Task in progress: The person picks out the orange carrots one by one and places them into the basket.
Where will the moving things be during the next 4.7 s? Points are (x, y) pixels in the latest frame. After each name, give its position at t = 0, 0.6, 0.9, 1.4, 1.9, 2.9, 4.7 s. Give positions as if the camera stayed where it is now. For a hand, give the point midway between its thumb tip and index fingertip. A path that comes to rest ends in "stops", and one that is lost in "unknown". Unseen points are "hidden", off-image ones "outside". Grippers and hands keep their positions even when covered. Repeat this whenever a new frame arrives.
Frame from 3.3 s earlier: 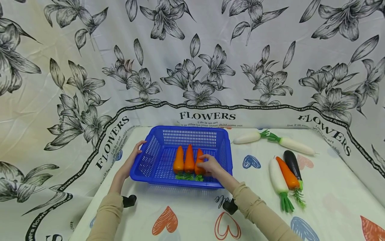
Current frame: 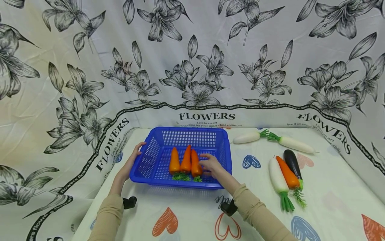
right hand: (195, 161) (198, 156) (197, 154) (199, 158) (204, 157) (237, 156) (279, 174)

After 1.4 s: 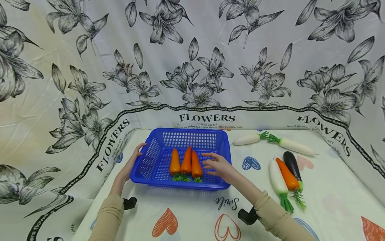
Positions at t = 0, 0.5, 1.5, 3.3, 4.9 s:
right hand: (200, 159) (204, 158) (237, 157) (279, 175) (282, 173)

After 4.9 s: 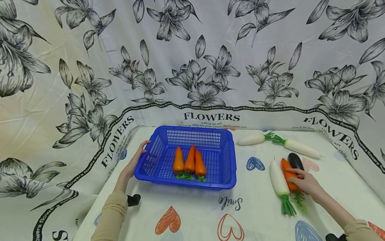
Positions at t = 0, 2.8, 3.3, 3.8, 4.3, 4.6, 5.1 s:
orange carrot with green leaves: (289, 176) (271, 159) (259, 156) (247, 154) (233, 149) (223, 147) (212, 148)
right hand: (287, 175) (267, 155) (255, 152) (245, 149) (231, 145) (220, 143) (208, 145)

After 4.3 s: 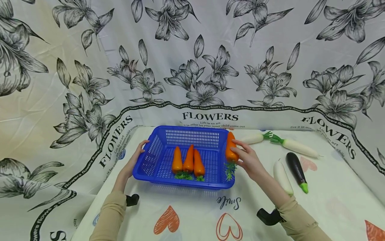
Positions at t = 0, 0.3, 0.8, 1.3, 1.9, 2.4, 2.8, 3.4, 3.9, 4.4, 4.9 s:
orange carrot with green leaves: (232, 149) (222, 147) (211, 147) (206, 153) (205, 159) (207, 160) (207, 163) stops
right hand: (229, 144) (219, 143) (207, 145) (201, 150) (198, 155) (203, 158) (202, 162) (203, 164) (204, 162) (205, 155) (203, 148)

